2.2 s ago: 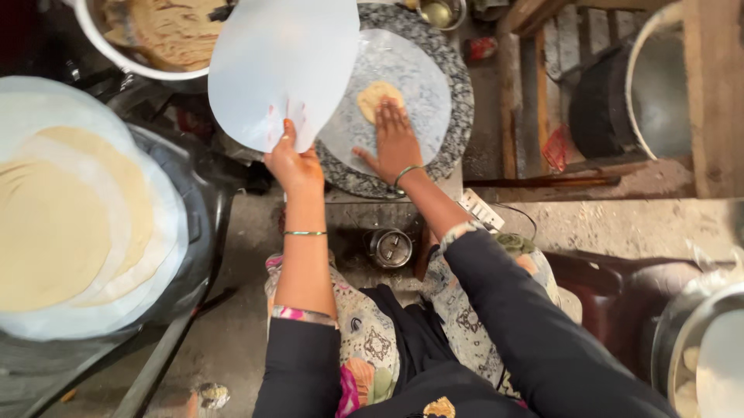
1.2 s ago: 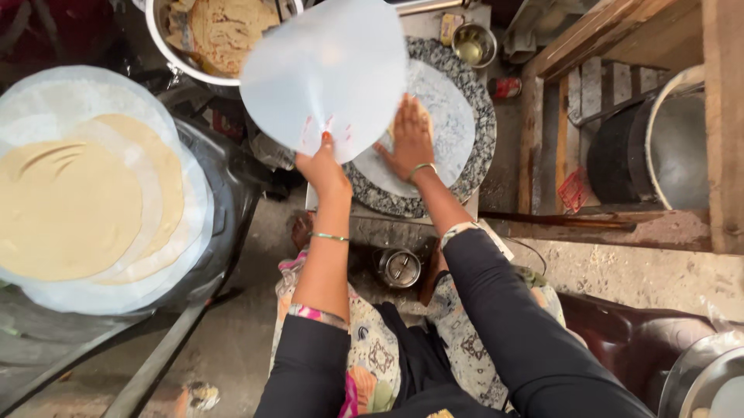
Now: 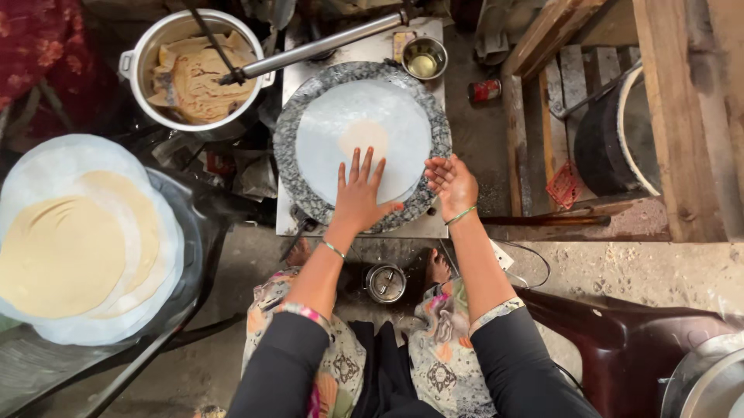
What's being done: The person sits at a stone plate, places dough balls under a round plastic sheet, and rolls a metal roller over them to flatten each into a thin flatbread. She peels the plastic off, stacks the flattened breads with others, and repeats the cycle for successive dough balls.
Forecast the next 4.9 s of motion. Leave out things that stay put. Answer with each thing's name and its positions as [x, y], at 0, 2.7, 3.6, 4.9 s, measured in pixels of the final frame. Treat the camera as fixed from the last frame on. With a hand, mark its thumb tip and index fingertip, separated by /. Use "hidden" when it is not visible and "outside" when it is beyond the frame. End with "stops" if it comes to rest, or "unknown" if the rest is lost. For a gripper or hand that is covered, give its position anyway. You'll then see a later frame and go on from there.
metal roller with handle frame: [320, 48] hidden [354, 153] [324, 170]
brown metal lever rod: [546, 221] hidden hidden [540, 283]
right hand: [455, 157]/[438, 163] [606, 168]/[566, 168] [532, 223]/[536, 220] [534, 291]/[538, 279]

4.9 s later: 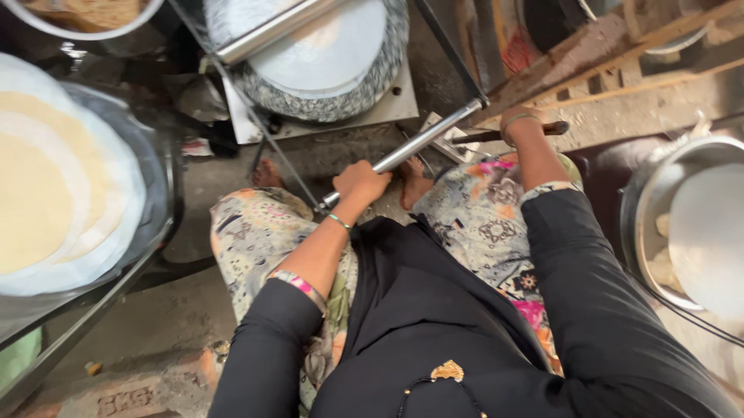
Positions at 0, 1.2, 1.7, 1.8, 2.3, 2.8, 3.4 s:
metal roller with handle frame: [279, 28] [285, 20] [276, 26] [276, 27] [293, 19] stops
brown metal lever rod: [511, 134] [514, 134] [523, 135] [521, 135] [529, 110] hidden hidden
right hand: [509, 134]/[511, 124] [509, 129]/[506, 114] [515, 137]/[515, 123] [514, 137]/[515, 122] [517, 105]/[517, 95] [514, 48]/[513, 36] [515, 43]/[522, 25]

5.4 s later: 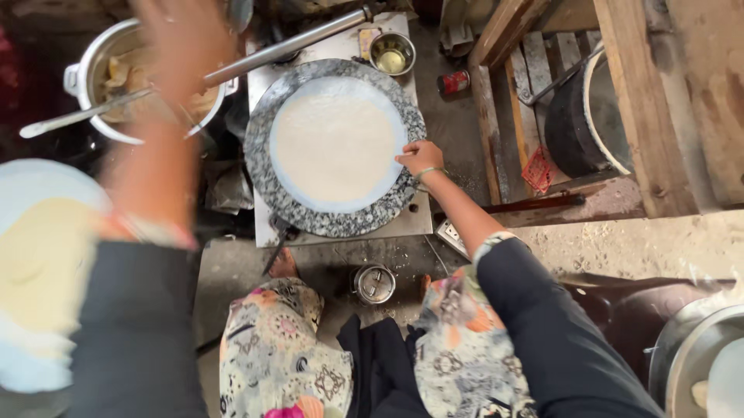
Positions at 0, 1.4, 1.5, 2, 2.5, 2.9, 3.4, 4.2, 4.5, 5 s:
round translucent plastic sheet: [338, 144] [335, 141] [335, 141] [336, 141] [331, 142] [291, 151] [227, 214] [236, 191] [277, 169] [310, 187]
round translucent plastic sheet: hidden hidden hidden hidden [165, 184] [165, 184] [165, 184] [330, 144] [309, 109] [19, 164]
flattened piece of dough: [338, 145] [338, 145] [338, 145] [338, 145] [338, 145] [338, 145] [338, 145] [344, 133] [320, 105] [45, 149]
left hand: [248, 55]/[216, 11] [347, 195]/[324, 179] [347, 195]/[324, 179] [350, 195]/[328, 179] [341, 191]/[321, 179] [302, 177]/[277, 176] [192, 220]/[188, 214] [198, 207]/[196, 202] [229, 186]/[221, 189] [274, 167]/[275, 161]
right hand: [392, 156]/[402, 149] [394, 123]/[415, 121] [393, 122]/[415, 120] [394, 120]/[412, 121] [378, 129]/[376, 125] [324, 179]/[323, 180] [296, 262]/[302, 253] [352, 193]/[344, 169] [359, 114]/[360, 114] [94, 169]/[81, 161]

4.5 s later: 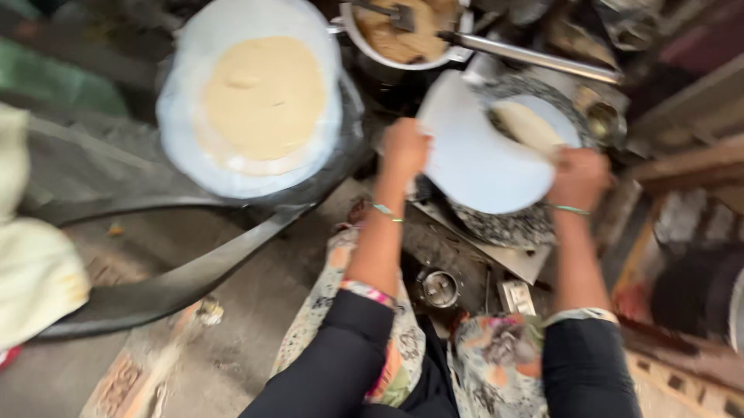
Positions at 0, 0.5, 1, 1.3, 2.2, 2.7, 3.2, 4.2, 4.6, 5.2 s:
round translucent plastic sheet: [479, 151] [483, 183] [508, 153] [519, 154] [516, 164] [509, 165] stops
round translucent plastic sheet: [537, 125] [355, 13] [231, 142] [231, 142] [231, 142] [231, 142] [231, 142] [231, 142] [231, 142] hidden
flattened piece of dough: [527, 127] [365, 15] [233, 149] [233, 149] [233, 149] [233, 149] [233, 149] [233, 149] [233, 149] hidden
left hand: [427, 135]/[418, 133] [470, 148]/[470, 143] [475, 149]/[469, 148] [475, 158]/[468, 150] [458, 179]/[444, 162] [455, 185]/[442, 166] [465, 187]/[449, 162] [457, 191]/[452, 167] [451, 187]/[442, 172] [443, 207]/[432, 173]
right hand: [560, 157]/[560, 158] [424, 60]/[422, 47] [500, 207]/[498, 198] [564, 218]/[556, 221] [543, 227]/[541, 230] [594, 132]/[602, 131] [609, 94]/[602, 113] [470, 164]/[492, 131] [558, 209]/[587, 196] outside

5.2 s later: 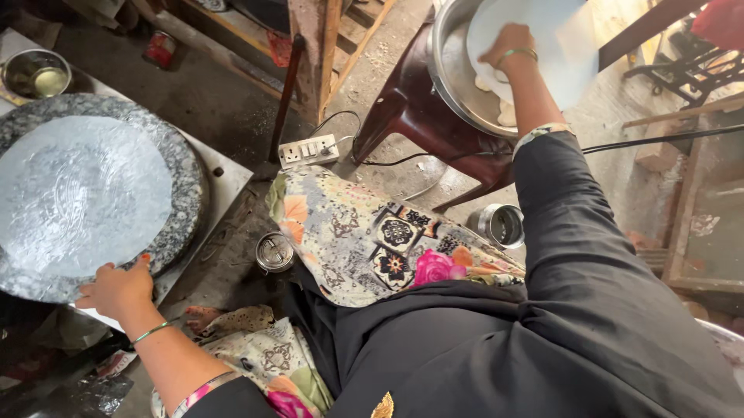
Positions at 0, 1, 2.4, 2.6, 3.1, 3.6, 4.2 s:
round translucent plastic sheet: [535, 46] [522, 18] [507, 35] [499, 40] [435, 23] [367, 44] [147, 115]
round translucent plastic sheet: hidden hidden [493, 86] [486, 85] [616, 14] [502, 47] [504, 41]
black power cable: [616, 145] [616, 145] [616, 145] [616, 145] [616, 145] [616, 145] [580, 139]
left hand: [150, 252]/[107, 265] [153, 219]/[131, 211] [444, 98]/[441, 100] [433, 102]/[427, 107] [369, 84]/[369, 72] [324, 121]/[319, 107] [183, 211]/[164, 195]
right hand: [469, 59]/[494, 46] [493, 46]/[498, 46] [473, 98]/[472, 95] [486, 88]/[483, 83] outside [488, 100]/[493, 77] [494, 171]/[500, 161]

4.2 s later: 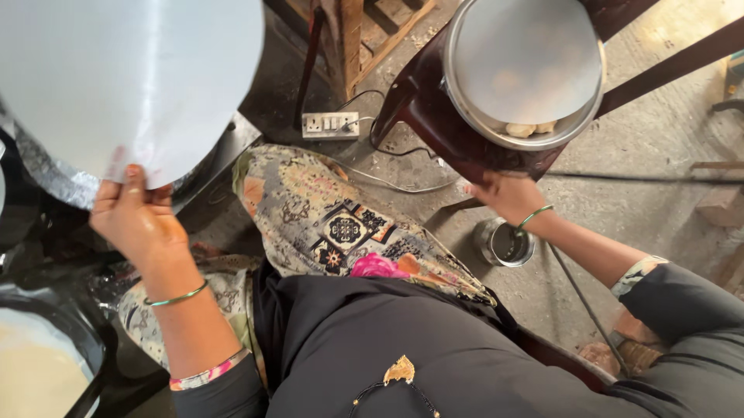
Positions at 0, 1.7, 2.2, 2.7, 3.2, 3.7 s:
round translucent plastic sheet: [128, 75] hidden hidden [119, 114] [84, 159] [46, 209]

